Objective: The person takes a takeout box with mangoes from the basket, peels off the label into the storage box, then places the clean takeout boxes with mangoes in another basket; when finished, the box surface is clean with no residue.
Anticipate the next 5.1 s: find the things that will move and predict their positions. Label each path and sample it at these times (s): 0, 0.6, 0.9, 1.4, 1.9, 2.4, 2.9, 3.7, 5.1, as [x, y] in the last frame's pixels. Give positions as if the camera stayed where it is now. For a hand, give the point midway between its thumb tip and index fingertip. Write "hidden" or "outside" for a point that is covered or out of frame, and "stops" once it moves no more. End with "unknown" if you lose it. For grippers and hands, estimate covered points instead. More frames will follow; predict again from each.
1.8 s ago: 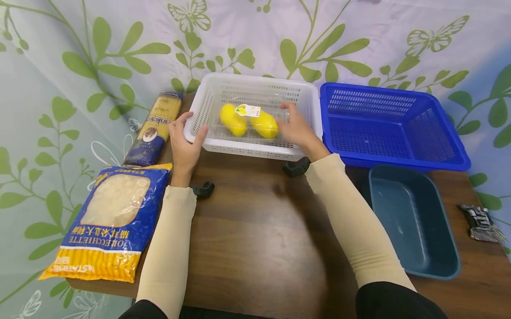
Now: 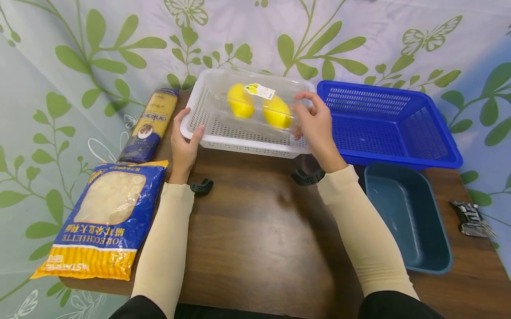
clear plastic takeout box with two mangoes: [259, 104] [269, 111] [274, 119] [277, 153] [284, 178] [283, 191] [283, 197] stops
white and yellow sticker label: [260, 91] [270, 100] [277, 110] [281, 145] [287, 171] [284, 185] [284, 193] stops
left hand: [198, 118] [198, 117] [199, 117] [198, 117] [199, 118] [199, 117] [199, 117] [196, 109] [251, 190]
right hand: [299, 100] [317, 107] [328, 119] [335, 154] [339, 179] [332, 191] [331, 199] stops

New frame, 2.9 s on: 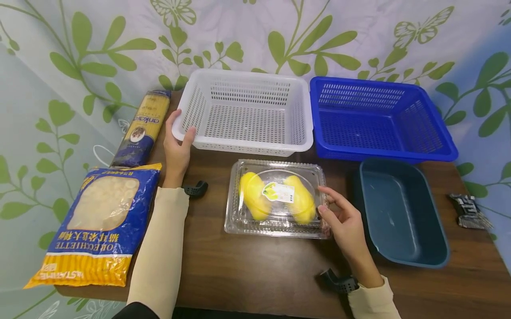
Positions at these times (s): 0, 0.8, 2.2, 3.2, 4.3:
left hand: [190, 119] [186, 111] [244, 191] stops
right hand: [325, 197] [325, 198] [325, 198] [323, 200] [274, 192]

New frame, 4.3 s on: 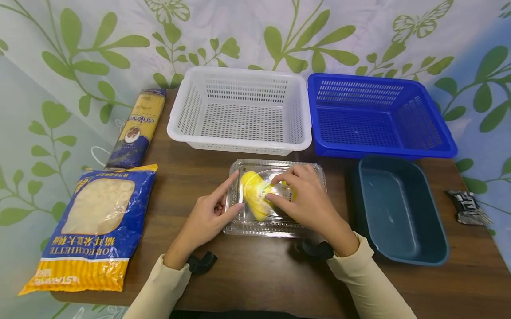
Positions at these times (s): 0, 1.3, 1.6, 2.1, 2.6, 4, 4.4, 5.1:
white and yellow sticker label: [275, 191] [277, 194] [279, 195] [306, 187] [367, 198] [390, 222] stops
right hand: [273, 192] [273, 195] [274, 196] [305, 187] [370, 197] [408, 208] [442, 196] [455, 157]

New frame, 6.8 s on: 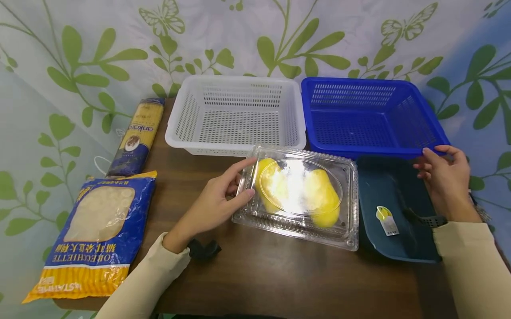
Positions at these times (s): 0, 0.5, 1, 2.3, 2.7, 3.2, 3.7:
clear plastic takeout box with two mangoes: [298, 194] [318, 170] [337, 137] [370, 100] [366, 112] [367, 118] [367, 121]
left hand: [259, 177] [273, 153] [289, 120] [341, 84] [347, 98] [350, 105] [346, 117]

